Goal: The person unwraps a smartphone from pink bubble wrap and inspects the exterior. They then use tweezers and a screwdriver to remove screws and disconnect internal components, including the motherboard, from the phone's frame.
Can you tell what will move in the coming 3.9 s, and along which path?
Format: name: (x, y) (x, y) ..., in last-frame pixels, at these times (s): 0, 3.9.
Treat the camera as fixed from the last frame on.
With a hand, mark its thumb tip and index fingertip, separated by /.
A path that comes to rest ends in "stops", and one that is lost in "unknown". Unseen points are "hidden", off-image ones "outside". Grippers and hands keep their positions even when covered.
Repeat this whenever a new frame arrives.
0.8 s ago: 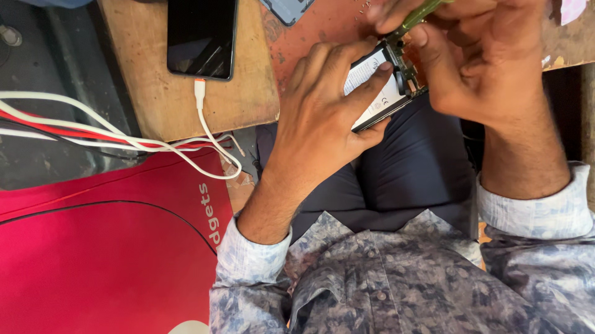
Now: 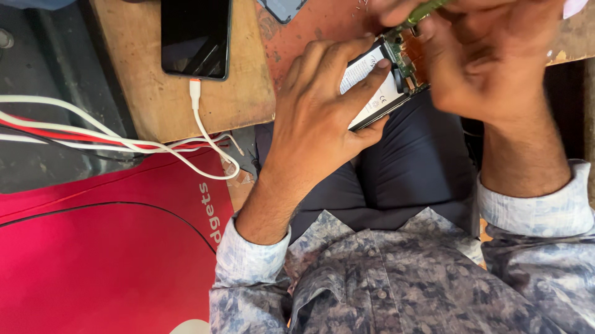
opened smartphone frame with battery: (374, 83) (401, 75)
green motherboard with copper foil: (412, 58) (447, 58)
left hand: (378, 118)/(386, 65) (402, 115)/(410, 65)
right hand: (429, 32)/outside outside

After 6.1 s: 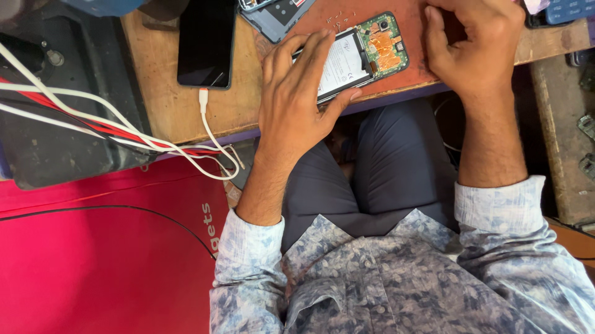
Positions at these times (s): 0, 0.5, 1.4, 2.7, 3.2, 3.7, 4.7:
opened smartphone frame with battery: (346, 61) (349, 55) (442, 117) outside outside outside outside
green motherboard with copper foil: (383, 46) (388, 38) (507, 132) outside outside outside outside
left hand: (357, 91)/(327, 34) (364, 94)/(333, 53) (427, 174)/(460, 61) (403, 17)/outside (404, 25)/outside (405, 24)/outside (399, 25)/outside
right hand: (439, 11)/(430, 3) outside (494, 185)/(502, 163) outside unknown

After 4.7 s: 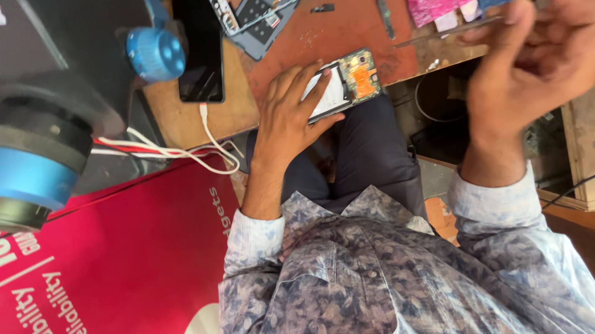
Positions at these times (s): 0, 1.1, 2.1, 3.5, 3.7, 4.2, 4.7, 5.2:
long metal pry tool: (465, 28) (389, 29) (365, 34) (354, 35) (350, 39) (345, 47) (343, 49) (347, 42)
right hand: (517, 13)/(525, 4) (379, 32)/(426, 7) (363, 34)/(395, 19) (348, 35)/(381, 14) (346, 33)/(368, 20) (351, 40)/(367, 27) (345, 38)/(355, 24) (358, 32)/(343, 11)

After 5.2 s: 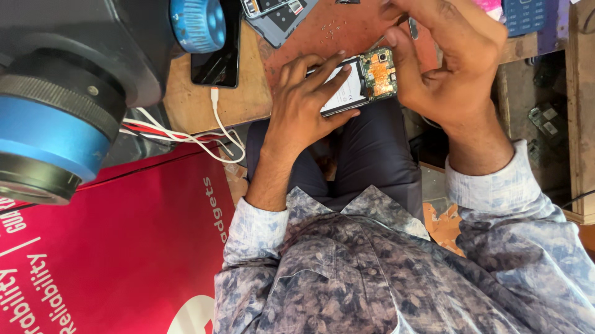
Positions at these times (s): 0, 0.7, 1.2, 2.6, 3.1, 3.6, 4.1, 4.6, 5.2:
opened smartphone frame with battery: (346, 85) (347, 84) (347, 82) (362, 127) (373, 156) (376, 159) (377, 173) stops
green motherboard with copper foil: (379, 74) (374, 70) (374, 64) (367, 92) (373, 124) (374, 129) (375, 138) (377, 141) (380, 142)
long metal pry tool: (392, 31) (458, 5) (447, 24) (510, 109) (509, 149) (513, 189) (510, 154) (495, 135) (507, 143)
left hand: (353, 115)/(346, 68) (351, 59)/(358, 55) (355, 50)/(352, 45) (393, 123)/(368, 92) (387, 144)/(373, 117) (392, 152)/(373, 129) (389, 162)/(374, 135) (391, 168)/(374, 121) (396, 169)/(376, 130)
right hand: (402, 22)/outside outside (451, 22)/outside (456, 110)/(464, 106) (458, 135)/(474, 126) (448, 150)/(472, 150) (465, 140)/(474, 137) (458, 135)/(457, 139) (458, 136)/(458, 143)

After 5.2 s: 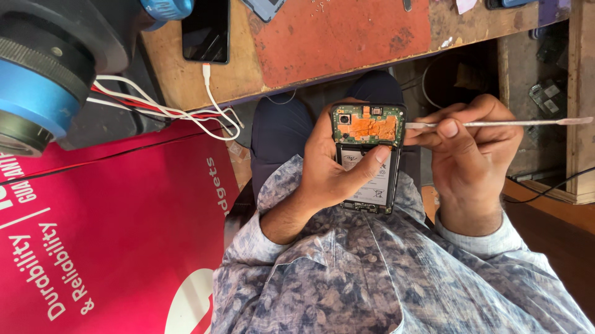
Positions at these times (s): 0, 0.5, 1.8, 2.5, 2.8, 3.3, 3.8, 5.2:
opened smartphone frame with battery: (367, 158) (368, 157) (364, 158) (352, 142) (350, 137) (337, 121) (330, 114) (330, 103)
green motherboard with copper foil: (368, 124) (369, 123) (368, 129) (395, 95) (395, 91) (406, 118) (415, 135) (313, 115)
long metal pry tool: (500, 123) (488, 109) (398, 135) (447, 79) (399, 116) (407, 131) (413, 153) (402, 107)
left hand: (384, 152)/(364, 112) (385, 152)/(362, 110) (379, 148)/(358, 111) (364, 120)/(348, 90) (360, 115)/(342, 88) (345, 102)/(325, 73) (332, 90)/(311, 64) (306, 124)/(308, 111)
right hand: (449, 117)/(449, 124) (450, 109)/(449, 115) (399, 134)/(399, 103) (407, 112)/(427, 99) (390, 121)/(423, 99) (405, 139)/(439, 123) (418, 153)/(453, 137) (385, 116)/(400, 116)

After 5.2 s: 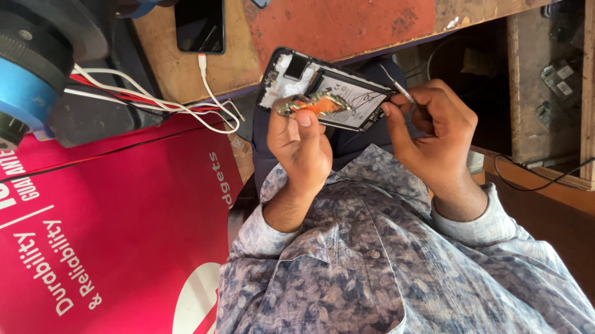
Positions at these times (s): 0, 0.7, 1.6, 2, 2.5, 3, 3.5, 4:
opened smartphone frame with battery: (330, 91) (335, 93) (340, 105) (339, 103) (331, 97) (326, 96) (321, 101) (321, 101)
green motherboard with copper foil: (312, 104) (335, 117) (347, 140) (341, 130) (292, 92) (294, 100) (305, 117) (304, 118)
long metal pry tool: (405, 94) (413, 81) (412, 87) (408, 80) (522, 106) (497, 145) (485, 149) (496, 147)
left hand: (305, 114)/(307, 100) (326, 129)/(324, 114) (346, 145)/(339, 131) (337, 140)/(333, 123) (282, 104)/(289, 80) (286, 114)/(294, 98) (297, 134)/(299, 117) (291, 132)/(295, 117)
right hand: (387, 104)/(403, 103) (392, 94)/(401, 95) (394, 91)/(401, 90) (390, 92)/(402, 96) (493, 107)/(486, 95) (462, 124)/(485, 120) (452, 119)/(475, 122) (460, 121)/(482, 120)

